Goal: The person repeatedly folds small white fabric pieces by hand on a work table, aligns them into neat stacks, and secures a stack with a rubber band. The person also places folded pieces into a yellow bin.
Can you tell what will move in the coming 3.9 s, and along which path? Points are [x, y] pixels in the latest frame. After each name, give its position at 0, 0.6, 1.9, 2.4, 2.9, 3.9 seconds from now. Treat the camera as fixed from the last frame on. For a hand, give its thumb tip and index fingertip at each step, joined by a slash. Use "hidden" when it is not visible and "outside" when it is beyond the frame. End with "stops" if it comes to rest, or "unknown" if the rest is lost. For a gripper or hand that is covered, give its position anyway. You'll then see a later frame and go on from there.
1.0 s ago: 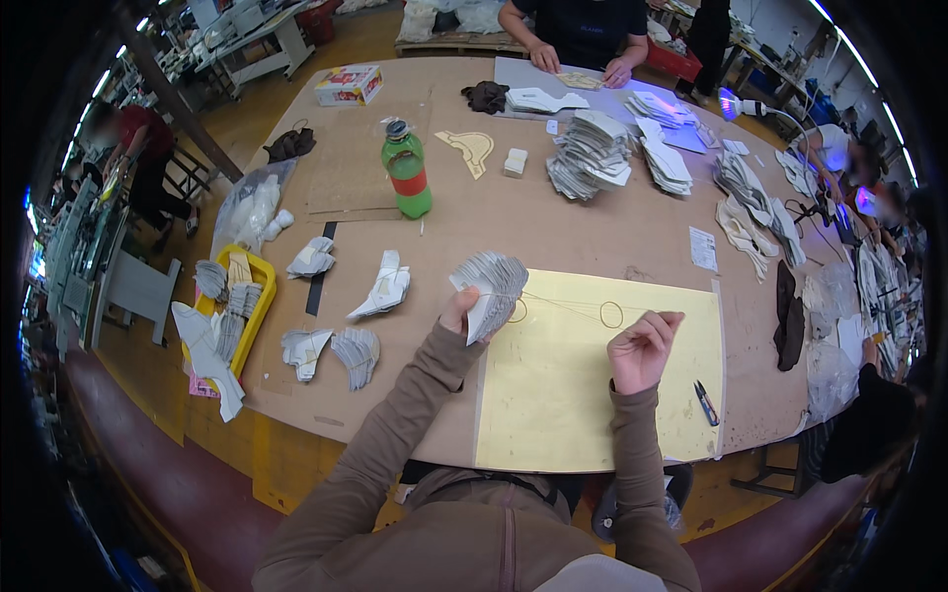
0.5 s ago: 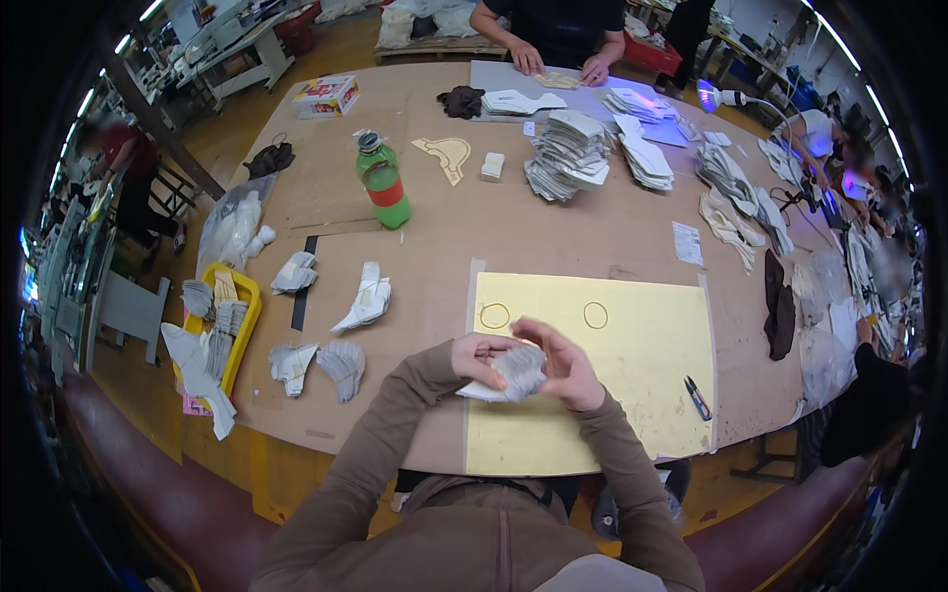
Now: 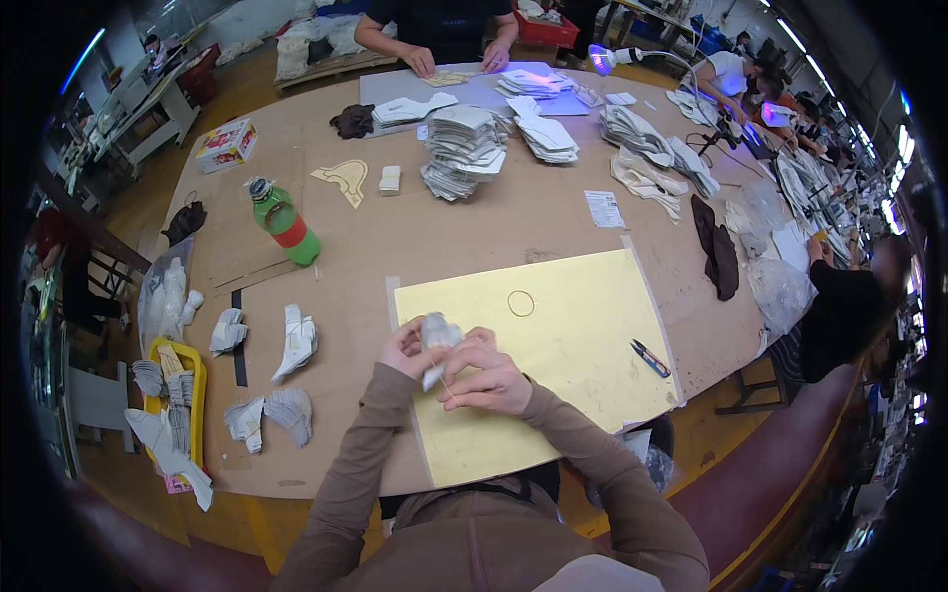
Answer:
banded stack of grey-white fabric pieces: [437, 343] [425, 331] [451, 346] [457, 355] [459, 377] [328, 317]
left hand: [444, 349]/[437, 321] [393, 329]/[441, 320] [464, 368]/[448, 325] [458, 381]/[457, 329] [439, 350]/[451, 343] [330, 332]/[313, 302]
right hand: [450, 406]/[450, 394] [490, 329]/[494, 350] [460, 363]/[460, 322] [464, 370]/[464, 327] [481, 378]/[462, 339] [496, 319]/[486, 299]

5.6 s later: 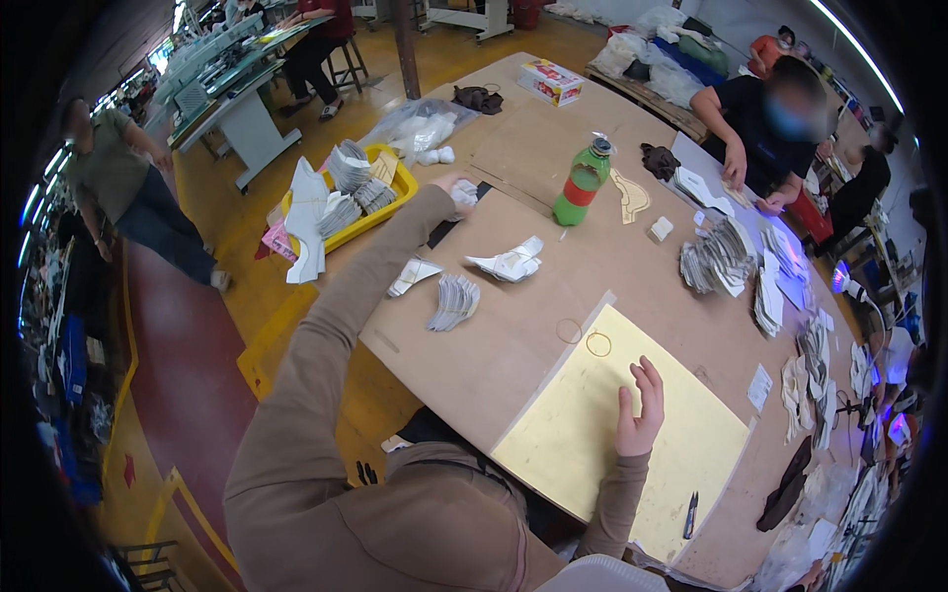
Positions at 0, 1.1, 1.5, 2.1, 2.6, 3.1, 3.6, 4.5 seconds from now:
bundle of grey-white fabric pieces: [462, 194] [604, 396] [611, 393] [612, 391] [611, 391] [609, 392] [608, 390] [662, 376]
fanned stack of grey fabric pieces: [453, 300] [456, 297] [484, 320] [489, 332] [511, 344] [511, 344] [511, 344] [541, 348]
small bundle of white fabric pieces: [412, 275] [412, 275] [412, 275] [412, 275] [412, 275] [417, 263] [458, 236] [454, 228]
left hand: [473, 209]/[470, 173] [506, 319]/[479, 277] [485, 347]/[481, 308] [493, 344]/[481, 312] [480, 312]/[469, 297] [423, 278]/[386, 241] [461, 236]/[470, 192] [544, 375]/[561, 322]
right hand: [624, 387]/[632, 365] [617, 387]/[614, 361] [629, 383]/[621, 361] [635, 381]/[622, 361] [632, 381]/[621, 362] [626, 381]/[619, 362] [629, 379]/[619, 360] [659, 370]/[678, 355]

